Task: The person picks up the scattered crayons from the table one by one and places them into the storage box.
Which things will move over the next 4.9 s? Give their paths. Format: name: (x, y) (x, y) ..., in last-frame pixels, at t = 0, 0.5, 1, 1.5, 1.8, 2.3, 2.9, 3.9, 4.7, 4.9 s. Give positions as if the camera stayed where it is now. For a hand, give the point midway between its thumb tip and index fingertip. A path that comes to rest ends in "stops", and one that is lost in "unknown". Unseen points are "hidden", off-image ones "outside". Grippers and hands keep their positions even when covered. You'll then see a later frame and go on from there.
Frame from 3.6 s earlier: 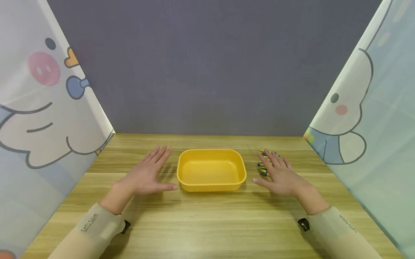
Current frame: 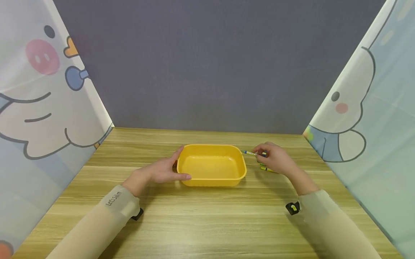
blue-gray crayon: (252, 153) (228, 149) (206, 150) (196, 155) (195, 159) stops
right hand: (256, 157) (233, 152) (209, 153) (198, 158) (196, 161) (198, 165) (198, 163) (197, 162) (234, 150) (256, 154)

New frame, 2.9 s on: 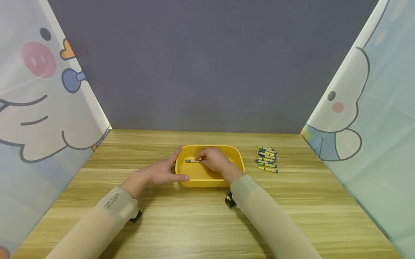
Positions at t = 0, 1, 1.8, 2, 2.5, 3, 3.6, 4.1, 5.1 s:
yellow crayon: (268, 169) (268, 169) (268, 169) (268, 169) (268, 169) (268, 170) (267, 169) (253, 156) (210, 153)
right hand: (196, 164) (196, 163) (232, 150) (254, 154) (276, 170) (275, 175) (273, 173) (259, 159) (214, 156)

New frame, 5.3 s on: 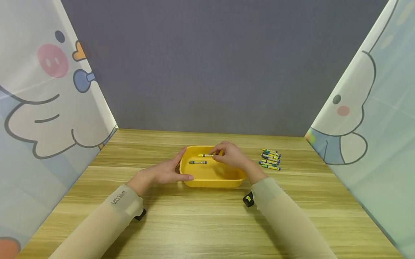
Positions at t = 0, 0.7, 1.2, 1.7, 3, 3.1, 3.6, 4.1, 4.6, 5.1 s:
yellow crayon: (207, 155) (198, 160) (198, 164) stops
right hand: (210, 158) (199, 163) (200, 167) (199, 167) (198, 161) (201, 159) (238, 149) (276, 164) (278, 170) (276, 172)

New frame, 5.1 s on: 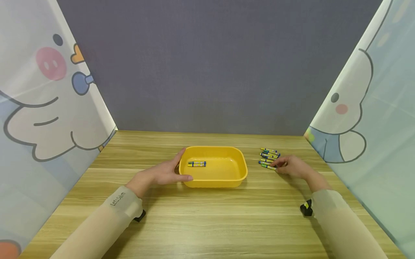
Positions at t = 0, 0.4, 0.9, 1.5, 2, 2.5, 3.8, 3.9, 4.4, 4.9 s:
light green crayon: (270, 168) (266, 163) (249, 153) (222, 153) (203, 160) (197, 165) stops
right hand: (275, 171) (271, 165) (253, 156) (227, 156) (206, 164) (198, 168) (198, 170) (198, 170) (198, 169) (206, 156)

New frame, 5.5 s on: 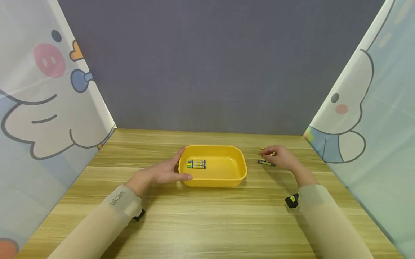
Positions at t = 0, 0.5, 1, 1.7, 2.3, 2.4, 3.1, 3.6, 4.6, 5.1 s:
dark green crayon: (267, 163) (267, 162) (267, 164) (264, 160) (240, 150) (234, 150) (201, 162) (196, 164) (197, 169) (197, 169)
right hand: (263, 157) (273, 166) (272, 168) (268, 163) (243, 153) (237, 153) (201, 164) (196, 167) (197, 172) (196, 170)

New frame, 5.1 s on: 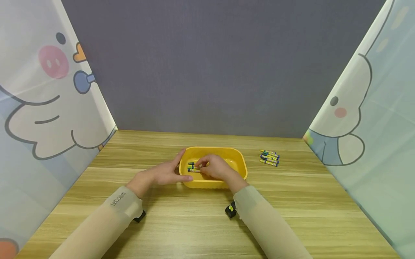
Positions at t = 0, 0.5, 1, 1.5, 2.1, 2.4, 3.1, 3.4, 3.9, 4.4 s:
white crayon: (268, 163) (268, 163) (268, 163) (268, 162) (269, 163) (259, 156) (225, 154) (210, 158) (195, 160) (197, 169)
right hand: (197, 172) (218, 155) (267, 159) (274, 166) (272, 166) (264, 159) (230, 157) (213, 160) (198, 161) (198, 171)

